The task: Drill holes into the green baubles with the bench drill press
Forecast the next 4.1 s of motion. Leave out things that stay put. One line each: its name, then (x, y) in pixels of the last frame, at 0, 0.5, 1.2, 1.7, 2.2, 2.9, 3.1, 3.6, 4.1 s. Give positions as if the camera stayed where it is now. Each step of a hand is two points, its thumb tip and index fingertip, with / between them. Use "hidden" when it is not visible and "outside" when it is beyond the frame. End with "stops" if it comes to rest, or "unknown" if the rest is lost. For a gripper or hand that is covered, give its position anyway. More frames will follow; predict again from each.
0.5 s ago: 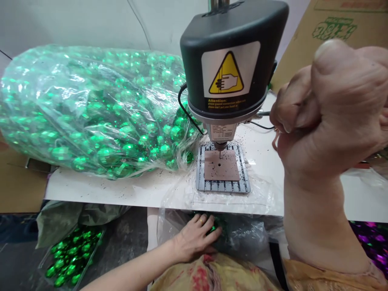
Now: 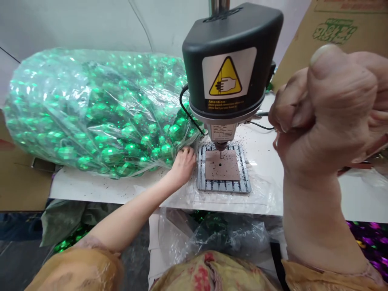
drill press feed lever: (267, 114) (269, 114) (277, 112) (279, 113) (288, 111) (272, 118) (270, 119) (268, 122) (271, 117)
shiny green bauble: (199, 160) (209, 164) (215, 161) (217, 159) (222, 162) stops
left hand: (188, 160)/(193, 156) (215, 171)/(210, 154) (221, 167)/(217, 151) (224, 167)/(214, 152) (227, 167)/(219, 154) stops

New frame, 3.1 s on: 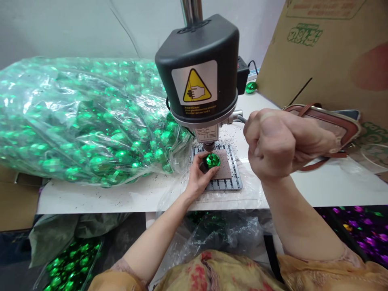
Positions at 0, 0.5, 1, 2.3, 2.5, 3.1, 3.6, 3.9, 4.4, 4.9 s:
shiny green bauble: hidden hidden hidden hidden hidden (168, 159) (181, 154) (185, 152) (196, 159) (201, 155)
right hand: (255, 121)/(272, 151) (247, 139)/(271, 161) (250, 117)/(265, 152) (266, 65)/(269, 123) (263, 67)/(271, 124) (262, 72)/(267, 126) (262, 77)/(267, 129) (260, 79)/(266, 129) (263, 82)/(270, 131) (264, 88)/(271, 133)

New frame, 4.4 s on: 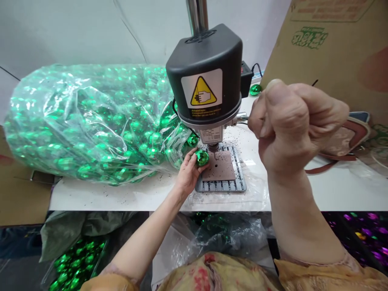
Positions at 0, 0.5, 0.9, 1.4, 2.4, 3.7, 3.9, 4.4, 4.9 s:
drill press feed lever: (247, 119) (248, 119) (250, 119) (250, 120) (248, 117) (247, 118) (246, 118) (248, 130) (247, 118)
shiny green bauble: (202, 158) (206, 155) (215, 157) (217, 160) (218, 161) (217, 162) (217, 163) (217, 162) (211, 176)
left hand: (197, 153)/(197, 148) (204, 153)/(200, 145) (215, 162)/(210, 150) (219, 169)/(213, 153) (222, 168)/(213, 155) (222, 168)/(213, 156) (222, 168)/(213, 155) (222, 168)/(213, 156) (219, 185)/(211, 172)
right hand: (267, 87)/(274, 133) (267, 93)/(275, 134) (268, 95)/(280, 138) (268, 97)/(281, 138) unknown

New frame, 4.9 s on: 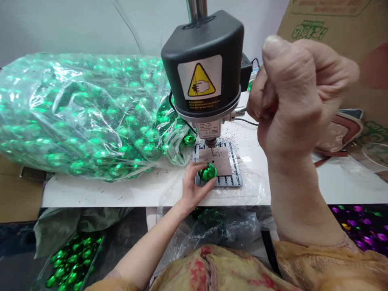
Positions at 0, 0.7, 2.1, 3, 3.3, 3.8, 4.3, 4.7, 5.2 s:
drill press feed lever: (245, 110) (244, 111) (253, 112) (258, 114) (257, 112) (246, 118) (244, 120) (245, 125) (246, 118)
shiny green bauble: (189, 139) (185, 144) (208, 156) (217, 157) (220, 159) (216, 159) (213, 159) (213, 160) (215, 217)
left hand: (215, 180)/(208, 168) (186, 156)/(194, 147) (202, 150)/(202, 144) (216, 161)/(209, 149) (220, 163)/(212, 150) (221, 164)/(212, 151) (221, 164)/(212, 151) (221, 164)/(212, 150) (215, 225)/(220, 216)

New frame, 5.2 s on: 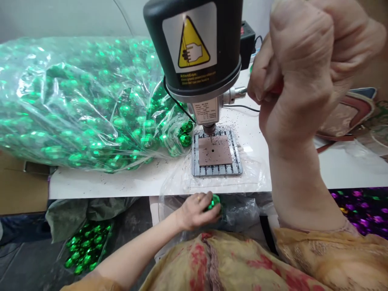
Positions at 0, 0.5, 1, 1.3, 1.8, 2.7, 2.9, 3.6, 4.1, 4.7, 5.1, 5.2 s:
drill press feed lever: (245, 91) (242, 90) (250, 85) (250, 85) (254, 84) (246, 94) (245, 96) (246, 103) (246, 88) (248, 79) stops
shiny green bauble: (185, 140) (180, 140) (198, 142) (206, 141) (212, 142) (214, 146) (213, 145) (213, 147) (214, 146) (211, 152) (211, 162) (213, 195)
left hand: (215, 212)/(219, 203) (189, 150)/(196, 143) (191, 141)/(193, 134) (204, 144)/(201, 134) (212, 150)/(206, 137) (219, 154)/(211, 139) (219, 154)/(211, 140) (220, 153)/(210, 140) (178, 175)/(179, 170) (214, 163)/(206, 148) (215, 168)/(206, 158) (216, 197)/(208, 186)

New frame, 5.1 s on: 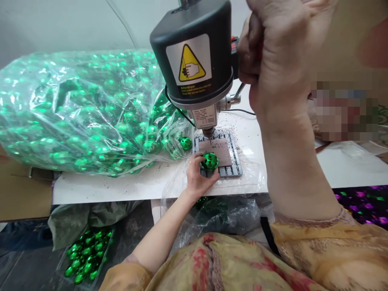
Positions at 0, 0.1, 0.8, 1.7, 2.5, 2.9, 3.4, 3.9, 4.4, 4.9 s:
drill press feed lever: (241, 89) (241, 88) (237, 87) (240, 85) (243, 83) (243, 82) (237, 97) (238, 102) (238, 109) (234, 92)
shiny green bauble: (209, 162) (211, 192) hidden hidden hidden hidden hidden hidden hidden hidden
shiny green bauble: (185, 144) (185, 144) (185, 144) (201, 149) (209, 149) (212, 148) (212, 148) (212, 148) (212, 149) (213, 202)
left hand: (215, 170)/(206, 160) (217, 198)/(209, 187) (237, 223)/(226, 223) (201, 147)/(194, 144) (214, 154)/(207, 142) (219, 153)/(210, 143) (219, 152)/(210, 143) (219, 152)/(210, 142) (219, 153)/(210, 143) (220, 205)/(214, 194)
right hand: outside/(270, 25) outside/(270, 31) outside/(252, 40) outside/(258, 31) outside/(259, 30) outside/(260, 31) (251, 66)/(264, 119) (247, 105)/(263, 133) (238, 129)/(259, 146) unknown

